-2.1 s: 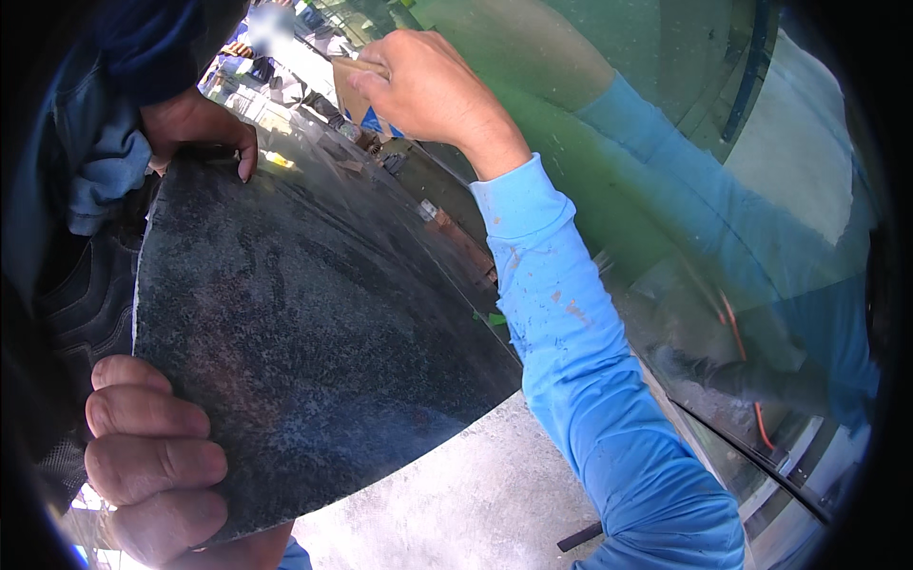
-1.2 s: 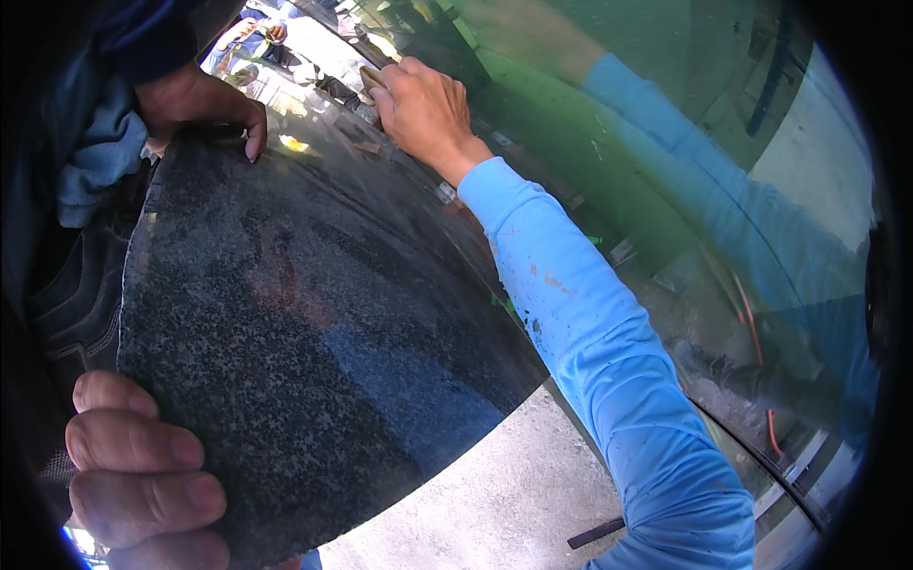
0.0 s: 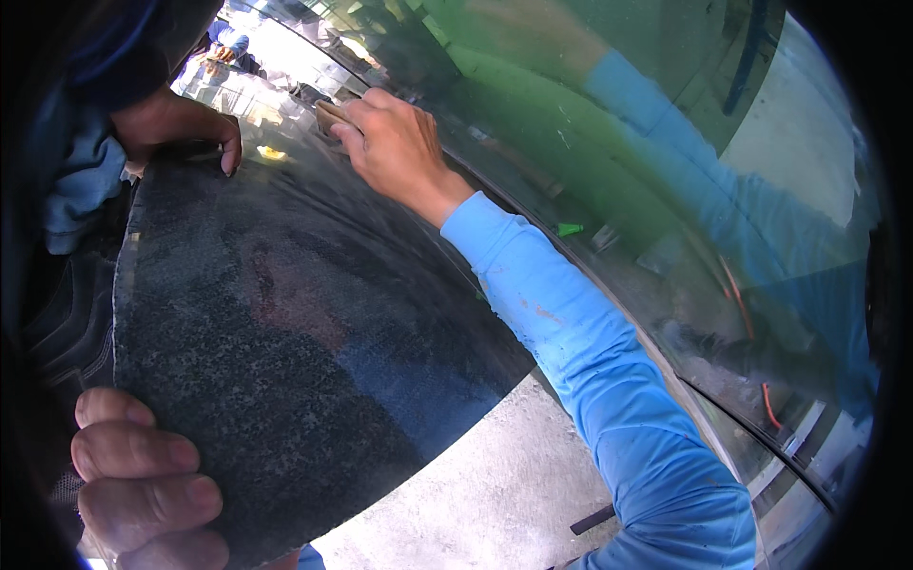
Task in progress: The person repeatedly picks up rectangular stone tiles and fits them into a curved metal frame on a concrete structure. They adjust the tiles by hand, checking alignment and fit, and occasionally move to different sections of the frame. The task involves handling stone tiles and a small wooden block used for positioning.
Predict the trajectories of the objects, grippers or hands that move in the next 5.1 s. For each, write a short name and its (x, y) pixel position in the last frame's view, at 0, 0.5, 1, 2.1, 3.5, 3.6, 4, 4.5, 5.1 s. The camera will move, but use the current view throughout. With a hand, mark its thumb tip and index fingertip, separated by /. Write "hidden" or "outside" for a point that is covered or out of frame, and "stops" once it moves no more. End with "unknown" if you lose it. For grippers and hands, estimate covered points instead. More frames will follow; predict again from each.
large grey stone tile: (292, 325) (282, 318) (304, 314) (384, 213) (445, 184) (446, 181) (455, 152) (461, 143) (432, 166)
small wooden block: (331, 117) (285, 194) (265, 190) (363, 67) (434, 32) (435, 27) (451, 7) (458, 11) (446, 29)
left hand: (198, 561)/(202, 523) (434, 395)/(403, 393) (475, 420)/(438, 405) (662, 253)/(638, 216) (609, 265)/(548, 202) (609, 263)/(551, 199) (614, 246)/(567, 186) (622, 240)/(580, 183) (617, 232)/(570, 179)
right hand: (337, 134)/(348, 123) (271, 205)/(292, 173) (269, 248)/(270, 179) (370, 134)/(371, 53) (424, 72)/(455, 28) (425, 69)/(455, 26) (435, 38)/(469, 13) (457, 21)/outside (405, 58)/(427, 36)

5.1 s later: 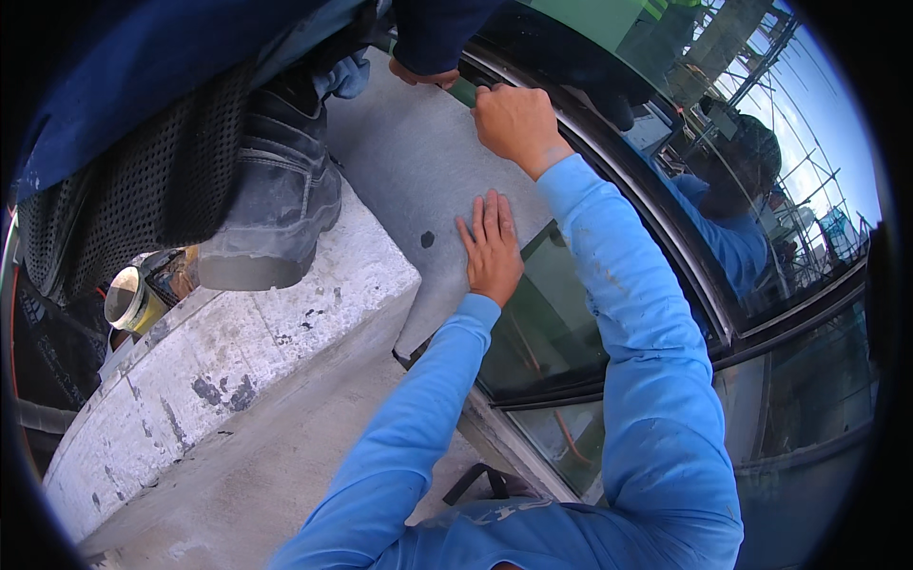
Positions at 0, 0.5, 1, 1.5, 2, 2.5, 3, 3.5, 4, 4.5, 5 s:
large grey stone tile: (421, 168) (420, 171) (427, 157) (453, 153) (451, 154) (419, 160) (433, 165) (424, 178) (455, 217) (452, 218) (447, 177)
left hand: (505, 238)/(501, 198) (499, 237)/(481, 197) (493, 231)/(470, 193) unknown
right hand: (483, 114)/(493, 112) (530, 208)/(547, 182) (522, 207)/(530, 187) (522, 216)/(529, 198) (524, 222)/(533, 196) (521, 222)/(530, 197) (524, 225)/(531, 200) (524, 220)/(532, 195) stops

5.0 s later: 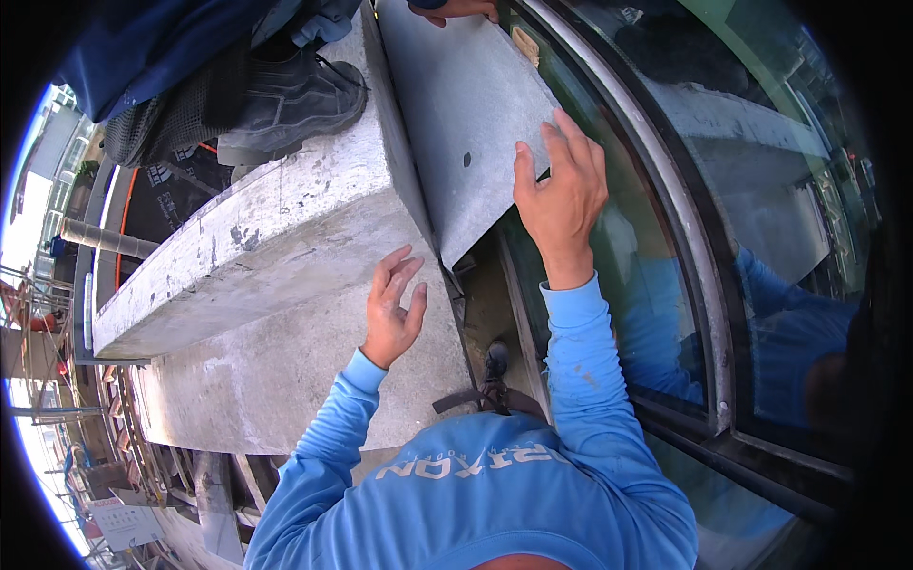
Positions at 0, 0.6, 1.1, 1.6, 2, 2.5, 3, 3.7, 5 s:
large grey stone tile: (464, 100) (463, 94) (449, 100) (415, 101) (392, 128) (392, 128) (392, 128) (392, 128) hidden
left hand: (422, 289)/(423, 264) (389, 286)/(392, 263) unknown
right hand: (526, 150)/(546, 130) (524, 149)/(543, 129) (531, 145)/(550, 125) (464, 194)/(498, 152) (300, 315)/(286, 268) (297, 307)/(279, 273) (299, 399)/(287, 369) (264, 508)/(250, 492) (192, 493)/(187, 483)

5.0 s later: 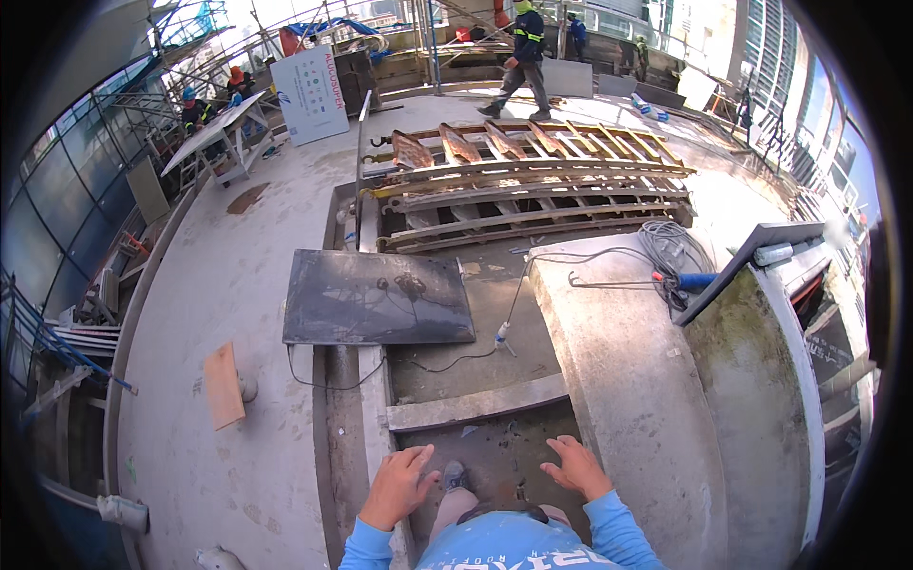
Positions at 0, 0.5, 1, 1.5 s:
left hand: (438, 476)/(433, 448) (437, 408)/(444, 380) (513, 339)/(523, 316) (620, 310)/(632, 292)
right hand: (548, 465)/(555, 440) (552, 417)/(567, 401) (591, 387)/(600, 380) (636, 400)/(644, 399)

